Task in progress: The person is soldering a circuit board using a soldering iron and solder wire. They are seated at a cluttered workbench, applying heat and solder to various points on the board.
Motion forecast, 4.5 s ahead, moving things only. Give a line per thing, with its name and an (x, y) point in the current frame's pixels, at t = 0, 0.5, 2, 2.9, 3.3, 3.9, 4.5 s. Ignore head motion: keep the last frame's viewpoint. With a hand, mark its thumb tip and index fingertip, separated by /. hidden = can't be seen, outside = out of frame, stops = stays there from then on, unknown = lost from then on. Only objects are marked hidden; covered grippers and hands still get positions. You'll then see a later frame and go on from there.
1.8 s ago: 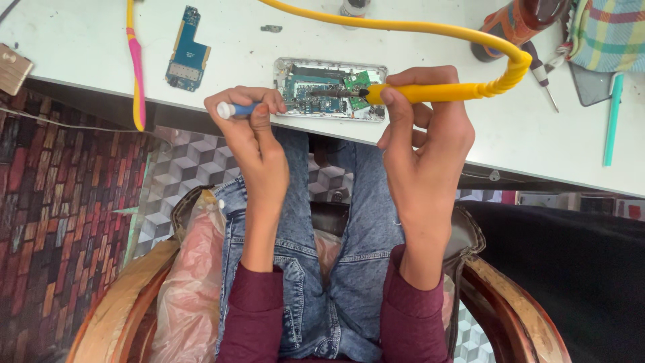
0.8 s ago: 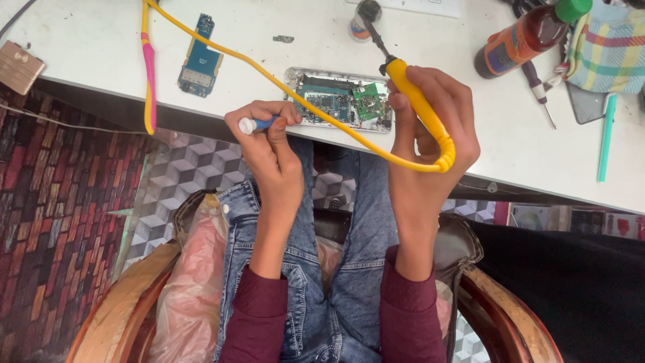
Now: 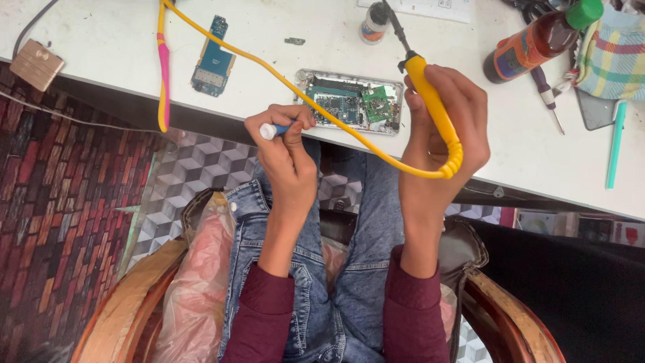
yellow soldering iron: (429, 96) (422, 110) (436, 128) (430, 127) (436, 116) (430, 101) (437, 156)
small blue screwdriver with white cap: (282, 129) (288, 132) (274, 135) (273, 133) (273, 133) (275, 129) (282, 112)
left hand: (297, 116)/(287, 124) (301, 120)/(292, 127) (291, 122)/(280, 127) (290, 121)/(279, 128) (289, 120)/(278, 125) (291, 116)/(281, 122) (293, 108)/(284, 105)
right hand: (414, 91)/(424, 70) (406, 112)/(414, 95) (418, 118)/(422, 112) (410, 114)/(411, 114) (412, 105)/(415, 99) (399, 103)/(404, 95) (422, 149)/(415, 135)

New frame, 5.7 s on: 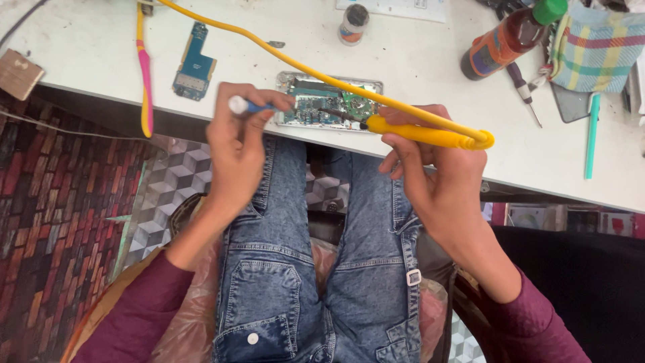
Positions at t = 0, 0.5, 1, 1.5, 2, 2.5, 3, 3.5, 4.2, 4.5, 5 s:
yellow soldering iron: (411, 131) (403, 133) (402, 132) (414, 123) (409, 127) (409, 122) (410, 99) (406, 72) (407, 99) (406, 100) (400, 104)
small blue screwdriver with white cap: (257, 107) (249, 102) (253, 104) (256, 105) (256, 103) (277, 116) (263, 99) (262, 88) (265, 91) (266, 95) (258, 89)
left hand: (263, 109)/(260, 103) (259, 101)/(251, 96) (256, 104)/(256, 100) (261, 105)/(260, 100) (258, 104)/(256, 97) (270, 119)/(280, 106) (266, 99)/(252, 84) (261, 94)/(251, 54) (269, 98)/(260, 60) (273, 99)/(262, 69) (266, 93)/(250, 59)
right hand: (391, 134)/(388, 116) (388, 135)/(387, 115) (399, 133)/(382, 123) (401, 124)/(387, 107) (398, 130)/(388, 110) (391, 123)/(388, 112) (395, 105)/(393, 91) (386, 80)/(516, 28) (393, 105)/(511, 58) (391, 106)/(519, 57) (385, 109)/(504, 64)

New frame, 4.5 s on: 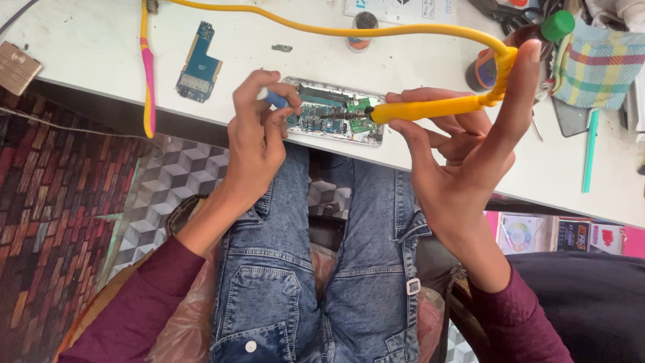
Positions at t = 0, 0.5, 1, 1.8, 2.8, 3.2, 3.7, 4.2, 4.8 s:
yellow soldering iron: (417, 110) (412, 113) (469, 99) (430, 51) (420, 123) (427, 119) (427, 122) (421, 123) (416, 123)
small blue screwdriver with white cap: (276, 100) (268, 94) stops
left hand: (282, 104)/(274, 74) (275, 99)/(262, 65) (269, 97)/(259, 61) (276, 102)/(268, 63) (276, 107)/(267, 68) (276, 105)/(266, 70) (274, 104)/(262, 71) (270, 107)/(264, 72) (276, 100)/(262, 68)
right hand: (399, 116)/(531, 73) (393, 118)/(518, 78) (450, 106)/(593, 122) (425, 56)/(510, 66) (414, 128)/(506, 123) (417, 128)/(493, 107) (414, 131)/(460, 95) (408, 127)/(459, 97) (408, 133)/(466, 101)

